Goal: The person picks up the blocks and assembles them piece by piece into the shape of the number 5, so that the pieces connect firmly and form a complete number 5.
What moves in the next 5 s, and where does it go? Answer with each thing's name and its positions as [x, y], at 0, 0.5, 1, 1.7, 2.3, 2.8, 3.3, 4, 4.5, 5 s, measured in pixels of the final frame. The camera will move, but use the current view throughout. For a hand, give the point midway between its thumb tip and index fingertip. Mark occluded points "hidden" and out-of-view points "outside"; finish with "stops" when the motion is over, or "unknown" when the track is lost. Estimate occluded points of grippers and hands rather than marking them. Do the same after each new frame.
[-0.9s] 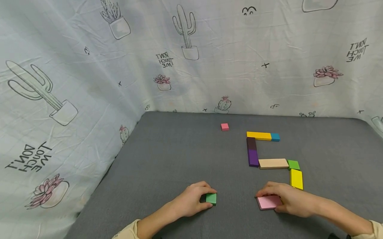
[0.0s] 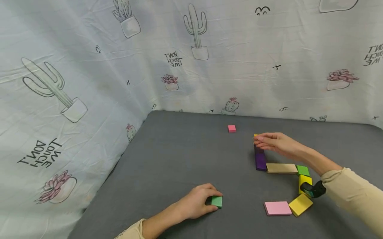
small bright pink square block: [232, 128] [232, 128] [232, 128] [231, 131] [230, 130] [235, 127] [239, 141] [250, 188] [257, 202] [259, 204]
right hand: [256, 139] [239, 119] [227, 115] [227, 123] [229, 130] [233, 127] [236, 142] [246, 191] [250, 207] [252, 207]

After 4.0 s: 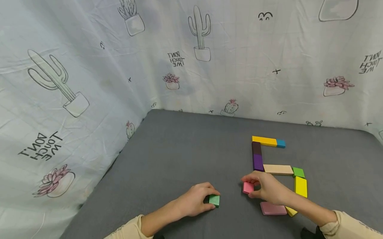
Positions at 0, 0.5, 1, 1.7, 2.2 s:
small bright pink square block: [248, 188] [253, 201] [256, 203] stops
mint green square block: [214, 200] [214, 200] [218, 200] [240, 195] [246, 195]
left hand: [216, 204] [217, 204] [221, 204] [242, 197] [248, 198]
right hand: [243, 191] [247, 206] [249, 206] [275, 175] [288, 170]

